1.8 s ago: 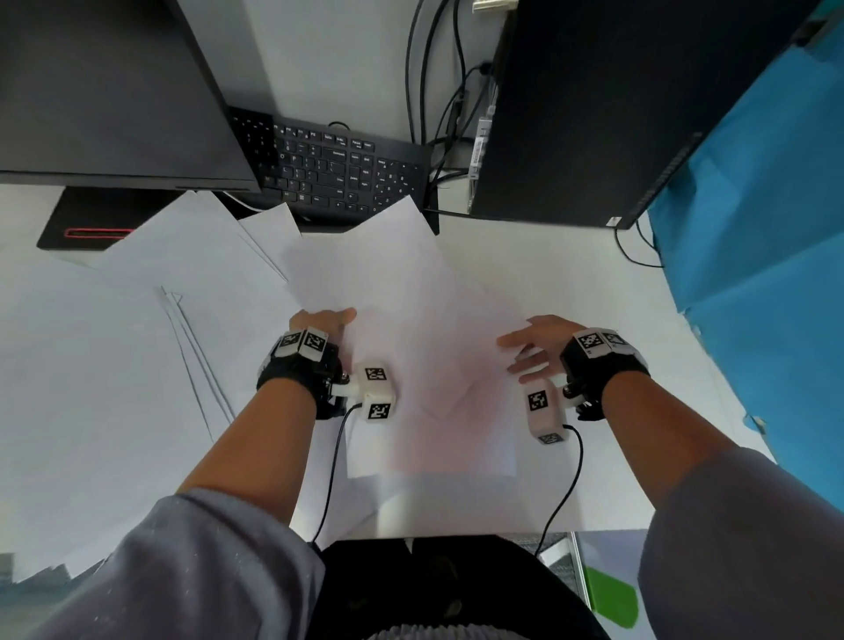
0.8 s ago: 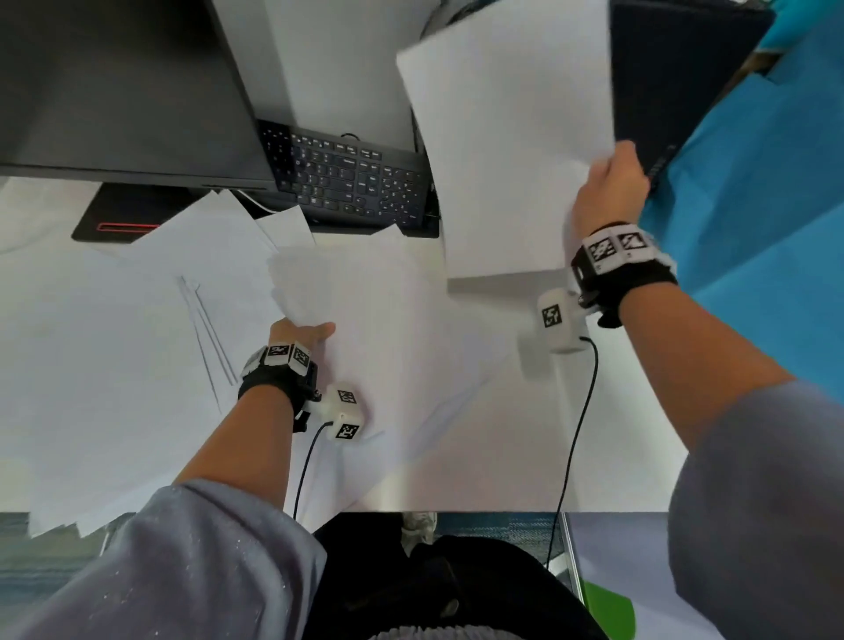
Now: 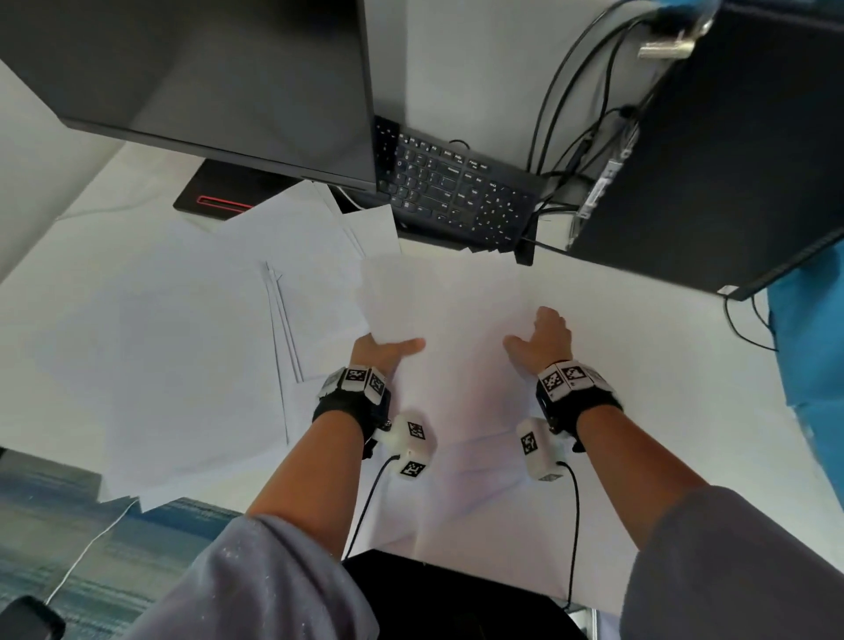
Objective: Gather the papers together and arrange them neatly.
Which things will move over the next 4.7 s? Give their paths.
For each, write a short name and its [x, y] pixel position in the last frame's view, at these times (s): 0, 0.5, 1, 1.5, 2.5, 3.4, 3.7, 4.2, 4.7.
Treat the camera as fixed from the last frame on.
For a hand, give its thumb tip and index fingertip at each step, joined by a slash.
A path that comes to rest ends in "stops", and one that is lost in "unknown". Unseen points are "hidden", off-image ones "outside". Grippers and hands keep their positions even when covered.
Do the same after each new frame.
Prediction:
stack of white paper sheets: [451, 350] [453, 267] [309, 189] [268, 250] [134, 309] [136, 298] [75, 284] [92, 324] [192, 332]
left hand: [425, 345]/[402, 340] [404, 273]/[395, 247] [257, 226]/[240, 192] [223, 286]/[206, 252] [72, 304]/[62, 303] [80, 297]/[77, 288] [6, 276]/[6, 269] [35, 313]/[27, 304] [120, 321]/[116, 310]
right hand: [509, 339]/[541, 313] [530, 350]/[543, 321] [446, 441]/[433, 367] [463, 400]/[490, 327] [361, 237]/[374, 234] [306, 160]/[303, 148] [298, 162]/[320, 159] [249, 323]/[288, 319] [291, 196]/[294, 189]

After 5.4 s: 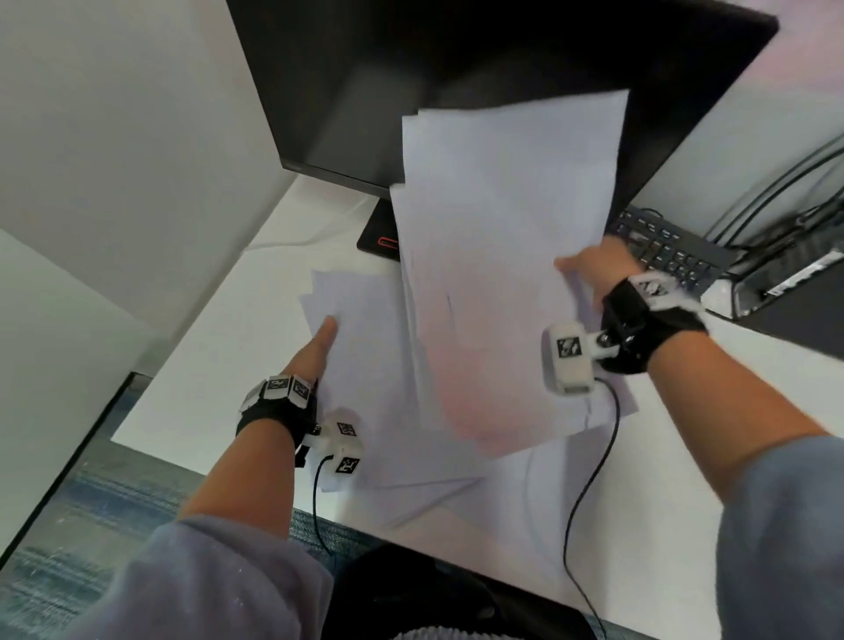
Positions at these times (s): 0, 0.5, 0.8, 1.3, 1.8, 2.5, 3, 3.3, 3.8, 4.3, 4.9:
stack of white paper sheets: [376, 389] [416, 374] [405, 387] [352, 376] [356, 370] [355, 385] [364, 386] [404, 393] [554, 455] [679, 435] [624, 459]
bunch of white paper sheets: hidden [538, 353] [538, 353] [501, 387] [502, 371] [505, 393] [519, 399] [594, 390] [816, 350] [726, 389] [793, 337]
left hand: [342, 311]/[346, 344] [372, 335]/[358, 344] [376, 364]/[360, 351] [317, 356]/[298, 342] [315, 357]/[303, 338] [305, 366]/[299, 347] [311, 367]/[307, 350] [359, 371]/[346, 350] [519, 397]/[500, 369] [627, 389]/[571, 339] [612, 414]/[569, 349]
right hand: [556, 262]/[564, 255] [471, 332]/[510, 307] [435, 364]/[480, 317] [547, 372]/[565, 369] [548, 353]/[549, 351] [537, 355]/[569, 347] [559, 379]/[562, 362] [652, 361]/[651, 340] outside [787, 369]/[774, 351] outside

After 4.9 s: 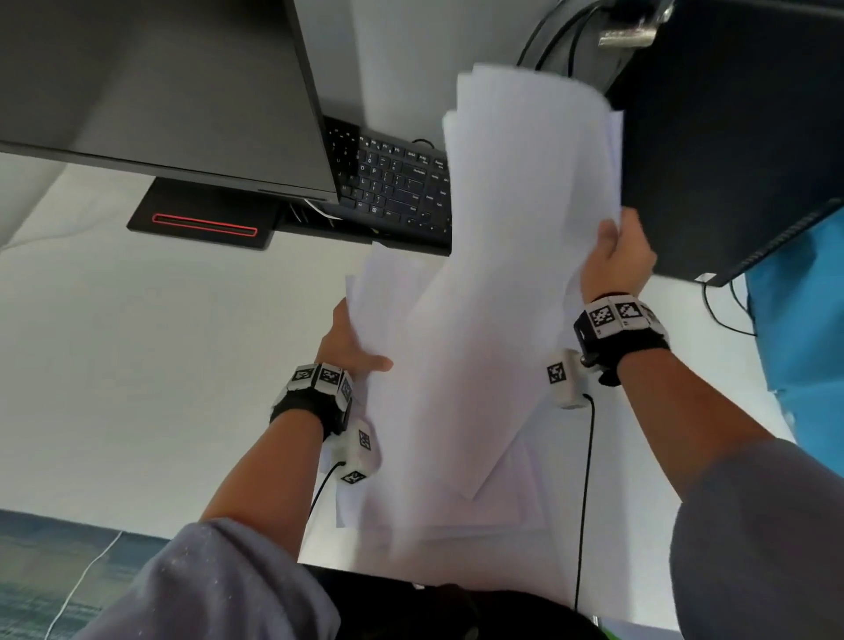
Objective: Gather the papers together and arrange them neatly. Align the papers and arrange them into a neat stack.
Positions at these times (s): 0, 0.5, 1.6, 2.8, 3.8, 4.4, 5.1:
stack of white paper sheets: [409, 409] [427, 416] [426, 378] [496, 209] [505, 233] [488, 231] [487, 250]
bunch of white paper sheets: [521, 257] [551, 196] hidden hidden hidden hidden hidden
left hand: [389, 366]/[352, 304] [393, 316]/[357, 325] [401, 318]/[369, 325] [423, 224]/[383, 174] [427, 229]/[421, 192] [437, 217]/[423, 173] [445, 215]/[433, 188]
right hand: [610, 224]/[602, 218] [659, 216]/[645, 204] [470, 345]/[528, 319] [565, 244]/[611, 195] [616, 199]/[672, 133] [609, 178]/[650, 62] [526, 180]/[502, 111]

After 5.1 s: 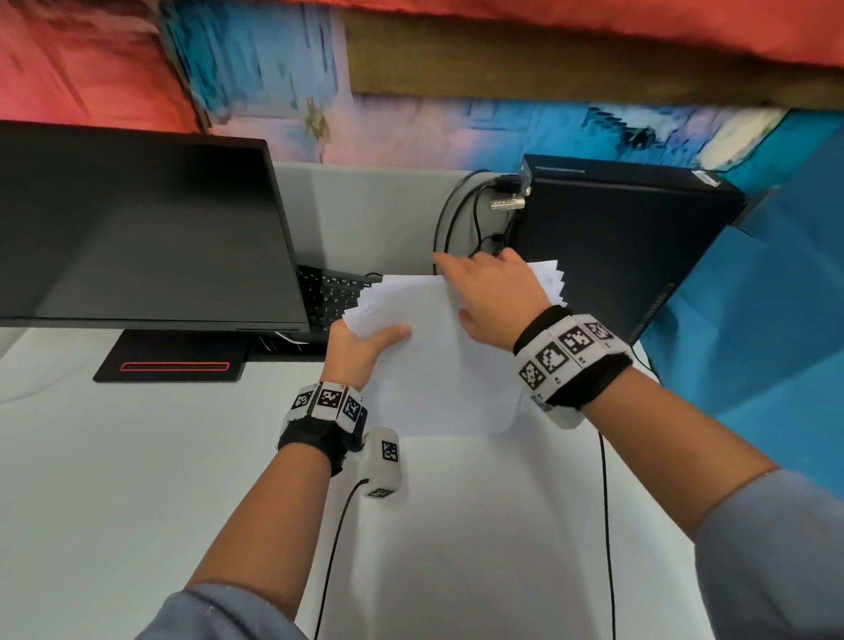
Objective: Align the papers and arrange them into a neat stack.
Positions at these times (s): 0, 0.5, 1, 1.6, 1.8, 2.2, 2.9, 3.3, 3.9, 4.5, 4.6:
stack of white paper sheets: [446, 354] [487, 339] [496, 334] [475, 388] [475, 367] [477, 365] [481, 361] [478, 367] [477, 362] [479, 373] [476, 370]
left hand: [408, 331]/[396, 313] [397, 363]/[381, 355] [412, 354]/[404, 335] [373, 348]/[383, 341] [373, 344]/[386, 328] [375, 394]/[378, 351] [407, 313]/[394, 292] [382, 310]/[374, 313] [391, 304]/[387, 293] [410, 366]/[394, 333] [410, 360]/[400, 341]
right hand: [465, 301]/[439, 258] [554, 286]/[554, 274] [578, 316]/[583, 298] [549, 392]/[552, 387] [553, 378]/[558, 363] [544, 387]/[552, 361] [545, 379]/[548, 352] [547, 374]/[550, 353] [544, 364]/[545, 350] [551, 363]/[550, 350] [551, 361]/[550, 348]

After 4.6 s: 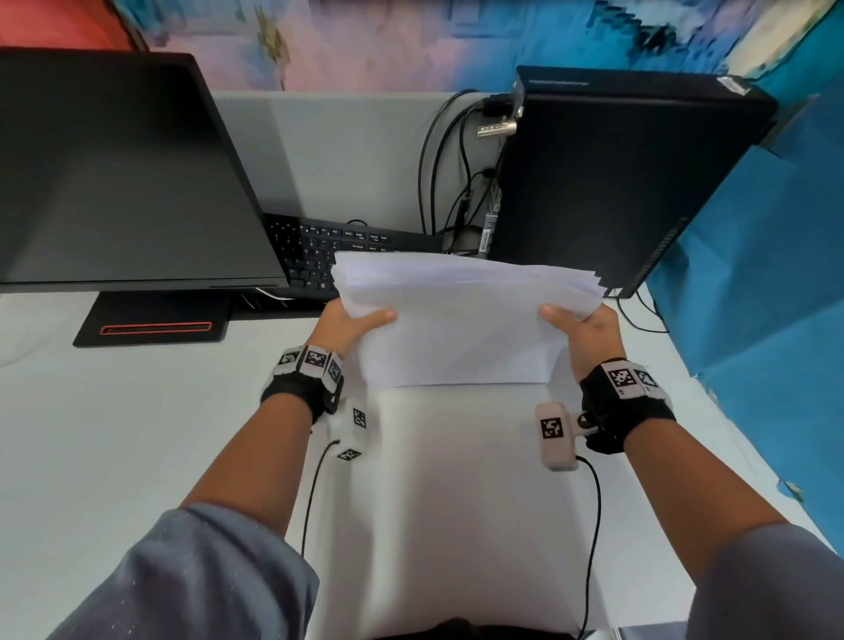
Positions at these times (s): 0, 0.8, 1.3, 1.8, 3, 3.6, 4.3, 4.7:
stack of white paper sheets: [464, 321] [454, 327] [451, 328] [454, 317] [449, 329] [456, 334] [484, 278] [443, 310]
left hand: [393, 313]/[383, 293] [371, 276]/[355, 276] [348, 275]/[352, 274] [379, 279]/[368, 262] [384, 318]/[365, 294] [410, 284]/[375, 286] [408, 289]/[413, 262] [388, 331]/[364, 302]
right hand: [545, 308]/[544, 295] [560, 268]/[559, 281] [558, 269]/[555, 285] [534, 313]/[555, 273] [518, 349]/[523, 327] [528, 322]/[534, 304] [534, 312]/[538, 303] [501, 325]/[516, 291]

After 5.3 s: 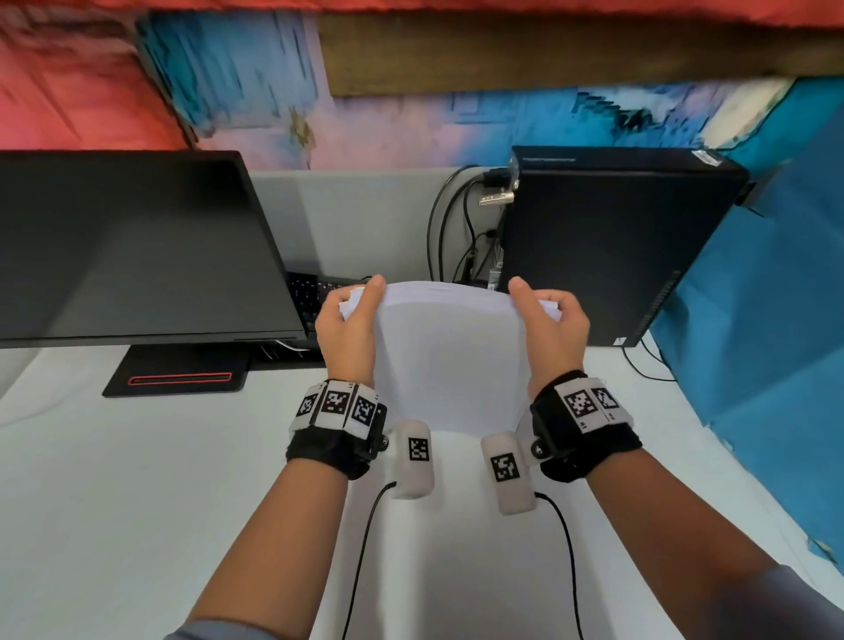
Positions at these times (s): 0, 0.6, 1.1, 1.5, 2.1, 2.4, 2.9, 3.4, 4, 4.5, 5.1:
stack of white paper sheets: [448, 356] [453, 363] [453, 360] [451, 356] [456, 348] [455, 335] [456, 348] [456, 352] [454, 356] [464, 364] [462, 348]
left hand: [382, 276]/[372, 290] [368, 288]/[381, 303] [388, 377]/[382, 329] [389, 370]/[380, 337] [398, 409]/[400, 374] [395, 369]/[389, 328] [387, 273]/[381, 290] [374, 286]/[385, 310] [376, 285]/[388, 307] [492, 321]/[473, 261] [443, 293]/[463, 276]
right hand: [518, 279]/[528, 292] [538, 286]/[539, 298] [509, 376]/[527, 323] [508, 380]/[518, 349] [493, 414]/[505, 366] [509, 366]/[522, 326] [524, 274]/[529, 287] [540, 282]/[530, 289] [538, 291]/[532, 291] [537, 291]/[523, 300] [525, 365]/[578, 336]

